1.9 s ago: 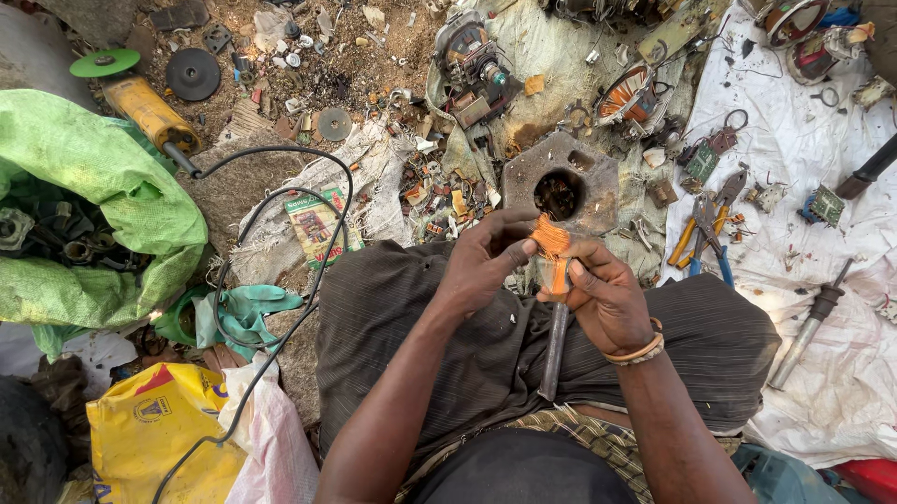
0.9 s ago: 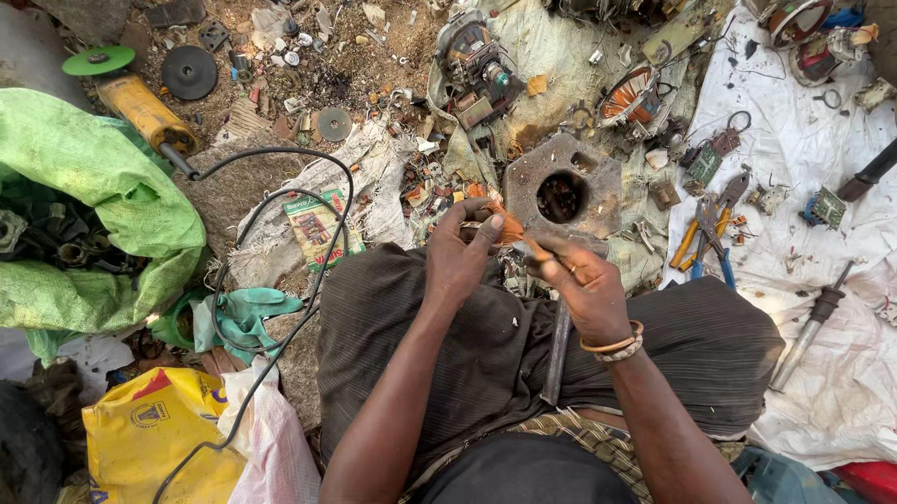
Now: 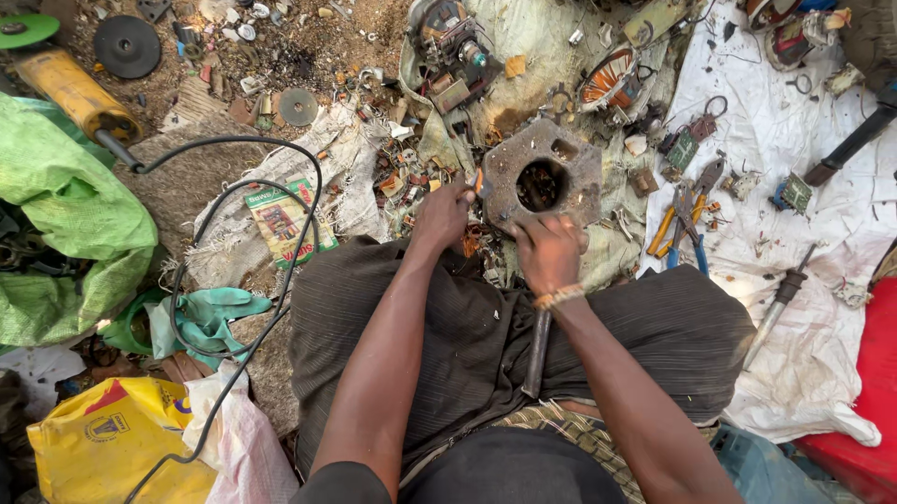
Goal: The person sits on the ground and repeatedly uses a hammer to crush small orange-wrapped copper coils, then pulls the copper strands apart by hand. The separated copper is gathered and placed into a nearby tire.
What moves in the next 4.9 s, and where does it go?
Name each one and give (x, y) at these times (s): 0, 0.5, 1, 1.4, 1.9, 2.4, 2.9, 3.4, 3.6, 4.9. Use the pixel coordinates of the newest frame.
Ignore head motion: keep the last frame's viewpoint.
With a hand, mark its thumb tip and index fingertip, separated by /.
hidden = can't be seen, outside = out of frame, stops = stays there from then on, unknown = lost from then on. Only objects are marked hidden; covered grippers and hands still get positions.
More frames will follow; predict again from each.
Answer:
metal hammer: (541, 329) (541, 329) (541, 329) (548, 302) (527, 260) (518, 250) (522, 248) (556, 272) (563, 283) (574, 301)
orange copper wire coil: (472, 210) (482, 227) (484, 227) (486, 227) (480, 236) (480, 240) (480, 236) (484, 223) (489, 212) (512, 241)
left hand: (464, 201)/(467, 188) (483, 211)/(477, 200) (481, 213)/(483, 202) (470, 207)/(475, 209) (476, 212)/(481, 207) (477, 212)/(483, 208) (478, 216)/(482, 210) (485, 216)/(481, 208) (489, 209)/(482, 205) (508, 226)/(503, 227)
right hand: (519, 234)/(520, 227) (608, 176)/(611, 178) (555, 220)/(562, 223) (537, 274)/(538, 266) (515, 244)/(529, 229) (512, 237)/(518, 229) (521, 249)/(530, 242) (563, 257)/(574, 239) (539, 256)/(535, 259) (544, 239)/(543, 244)

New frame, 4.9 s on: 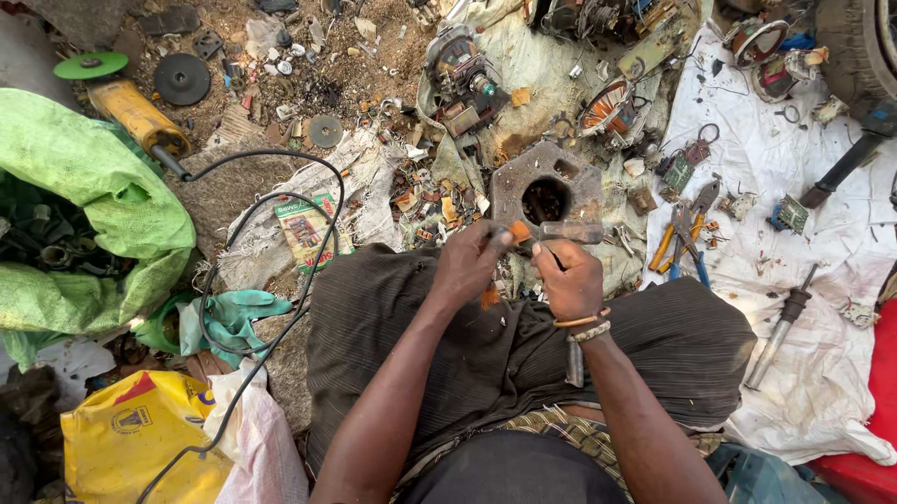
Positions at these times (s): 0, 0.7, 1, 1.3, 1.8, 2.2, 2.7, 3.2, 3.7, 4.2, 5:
orange copper wire coil: (510, 249) (511, 273) (506, 282) (508, 280) (504, 346) (502, 390) (356, 379) (369, 382) (364, 358) (457, 324) (527, 288)
dark ferrite core fragment: hidden hidden hidden hidden (532, 330) (580, 280) (549, 263) (520, 249) hidden hidden hidden
left hand: (506, 234)/(502, 236) (501, 252)/(504, 245) (505, 255)/(505, 251) (504, 243)/(502, 241) (512, 319)/(500, 311) (511, 359)/(504, 347) (343, 320)/(342, 313) (368, 319)/(368, 316) (348, 302)/(360, 306) (426, 277)/(434, 269) (515, 315)/(493, 289)
right hand: (540, 247)/(540, 253) (553, 250)/(543, 237) (532, 262)/(527, 250) (526, 279)/(525, 272) (520, 321)/(521, 301) (586, 270)/(572, 260) (500, 223)/(508, 228) (526, 231)/(517, 222) (291, 201)/(292, 151) (455, 318)/(451, 309) (535, 289)/(523, 282)

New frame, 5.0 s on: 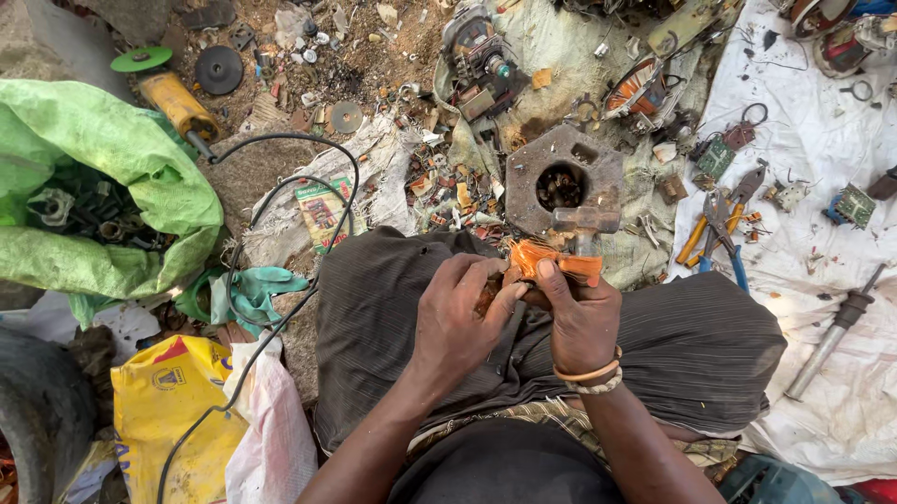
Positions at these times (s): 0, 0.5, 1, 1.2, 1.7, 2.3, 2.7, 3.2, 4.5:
orange copper wire coil: (540, 265) (554, 305) (526, 301) (527, 304) (517, 301) (517, 293) (565, 253) (501, 282) (457, 347)
small dark core fragment: hidden hidden hidden hidden hidden (384, 214) (427, 220) (470, 257) (262, 226)
left hand: (521, 290)/(500, 262) (527, 297)/(530, 272) (497, 279)/(504, 268) (499, 281)/(507, 271) (511, 278)/(511, 275) (372, 193)/(380, 193) (410, 218)/(418, 204) (454, 249)/(461, 247) (263, 201)/(269, 197)
right hand: (550, 266)/(540, 259) (596, 300)/(617, 242) (551, 298)/(559, 283) (533, 311)/(543, 284) (519, 308)/(529, 298) (542, 323)/(547, 313) (602, 260)/(601, 241) (512, 279)/(514, 252) (501, 321)/(486, 340)

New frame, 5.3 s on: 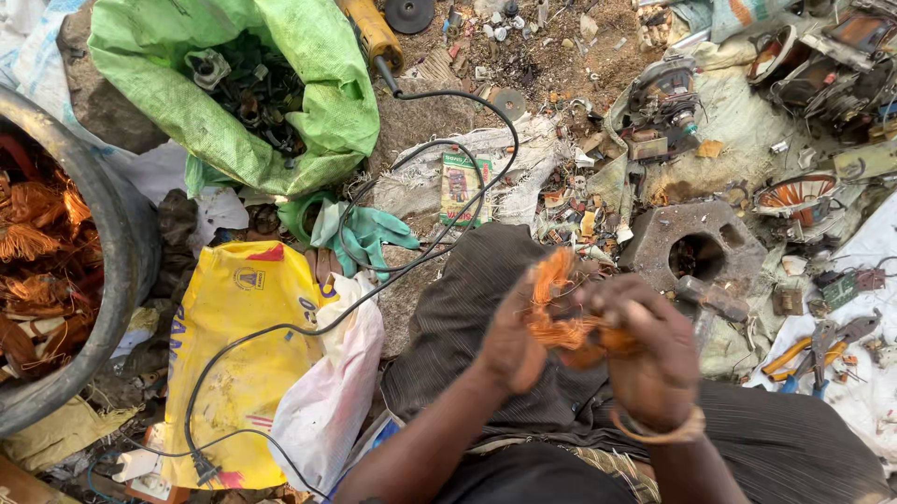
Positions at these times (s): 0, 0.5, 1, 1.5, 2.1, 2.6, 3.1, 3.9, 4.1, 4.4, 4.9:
metal hammer: (705, 322) (705, 322) (705, 322) (705, 322) (705, 322) (705, 322) (705, 322) (705, 322) (705, 322) (705, 322) (729, 360)
orange copper wire coil: (568, 315) (576, 335) hidden hidden hidden hidden hidden hidden hidden hidden hidden
copper-wound deflection yoke: (796, 200) (796, 200) (796, 200) (796, 200) (796, 200) (796, 200) (843, 203) (868, 222) (703, 241) (676, 248) (685, 255)
left hand: (525, 275)/(563, 258) (544, 302)/(534, 296) (639, 359)/(633, 297) (600, 374)/(587, 332) (86, 280)/(48, 275) (607, 155)/(598, 138) (624, 179)/(618, 170) (648, 187)/(639, 185) (666, 216)/(655, 205) (682, 244)/(650, 221) (658, 280)/(648, 254)
right hand: (642, 312)/(608, 317) (571, 323)/(577, 271) (608, 322)/(590, 291) (592, 310)/(521, 280) (627, 347)/(583, 325) (591, 378)/(581, 365) (850, 214)/(866, 233) outside (678, 251)/(697, 232) (652, 311)/(676, 292) (702, 369)/(701, 359)

